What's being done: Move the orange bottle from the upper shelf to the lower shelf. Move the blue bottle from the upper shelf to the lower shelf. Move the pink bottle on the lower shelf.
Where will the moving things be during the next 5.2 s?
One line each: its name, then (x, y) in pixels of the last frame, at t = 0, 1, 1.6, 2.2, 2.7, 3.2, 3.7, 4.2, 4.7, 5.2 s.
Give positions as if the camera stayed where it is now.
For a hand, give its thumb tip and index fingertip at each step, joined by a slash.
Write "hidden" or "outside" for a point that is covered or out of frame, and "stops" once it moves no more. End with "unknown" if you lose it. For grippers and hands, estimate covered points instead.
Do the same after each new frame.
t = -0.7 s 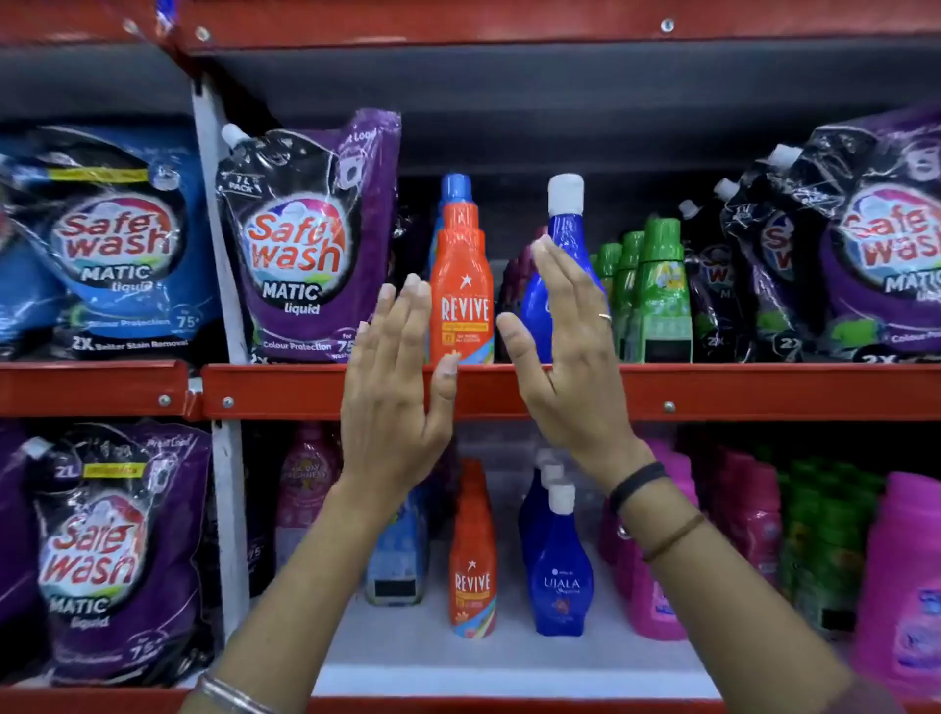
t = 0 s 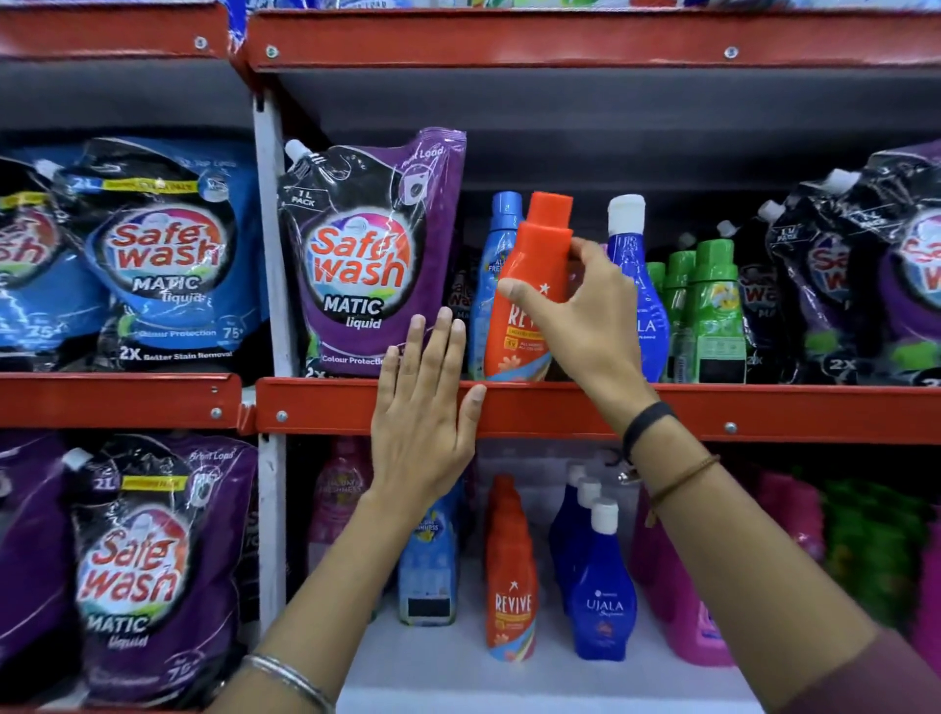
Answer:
orange Revive bottle: (528, 290) (552, 559) (514, 627) stops
blue Ujala bottle with white cap: (632, 294) (632, 294) (632, 294) (632, 294) (627, 296) (750, 295) (664, 552) (622, 621) stops
pink Vanish bottle: (932, 592) (932, 592) (932, 592) (932, 592) (932, 592) (932, 592) (932, 592) (932, 592) (932, 592) outside
left hand: (475, 379)/(452, 319) (479, 411)/(464, 351) (480, 410)/(465, 355) (532, 409)/(507, 348) (568, 400)/(539, 341) (568, 401)/(542, 344) (568, 403)/(541, 347) (567, 403)/(543, 350) (588, 403)/(554, 347) (655, 394)/(626, 335)
right hand: (499, 276)/(548, 243) (527, 556)/(565, 501) (488, 627)/(532, 577) (607, 491)/(634, 464) (616, 310)/(627, 291) (752, 302)/(763, 282) (664, 575)/(672, 528) (619, 638)/(628, 596) (685, 618)/(694, 578) (931, 604)/outside

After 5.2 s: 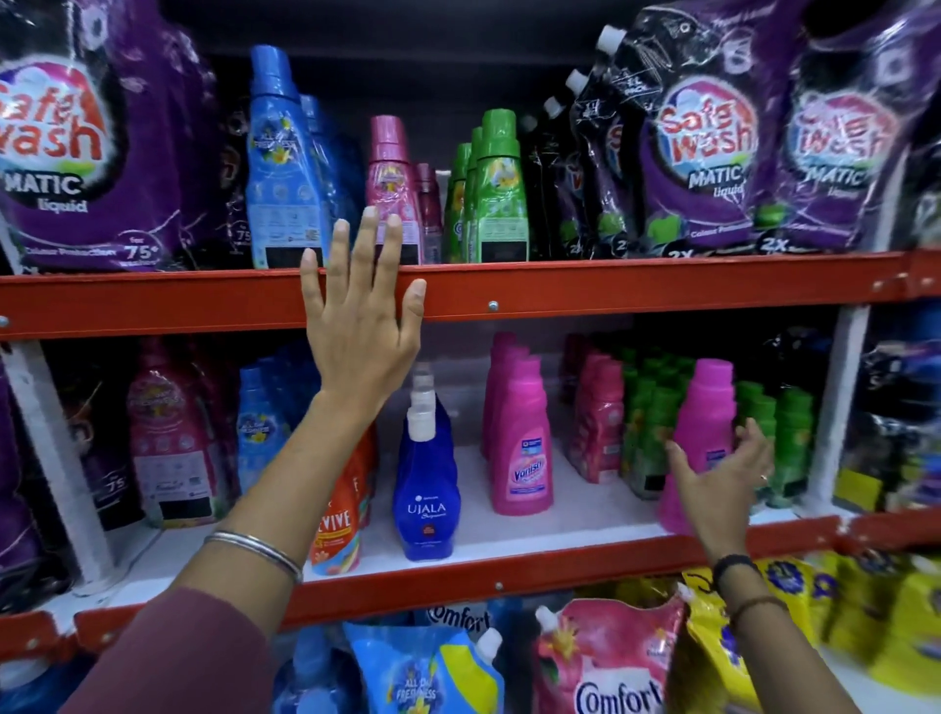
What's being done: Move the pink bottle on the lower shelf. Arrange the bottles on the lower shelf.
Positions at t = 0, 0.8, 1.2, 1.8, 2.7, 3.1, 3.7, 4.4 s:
pink Vanish bottle: (700, 446) (606, 438) (531, 450) stops
left hand: (414, 276)/(386, 215) (415, 280)/(387, 223) (416, 282)/(391, 226) (441, 332)/(425, 272) (501, 471)/(515, 448) (472, 491)/(487, 462) (369, 487)/(409, 462) (258, 520)/(288, 477)
right hand: (672, 445)/(739, 424) (566, 463)/(631, 439) (497, 475)/(564, 457) (520, 459)/(569, 457) (604, 468)/(565, 462) (598, 490)/(565, 466) (482, 485)/(452, 479) (368, 528)/(368, 493)

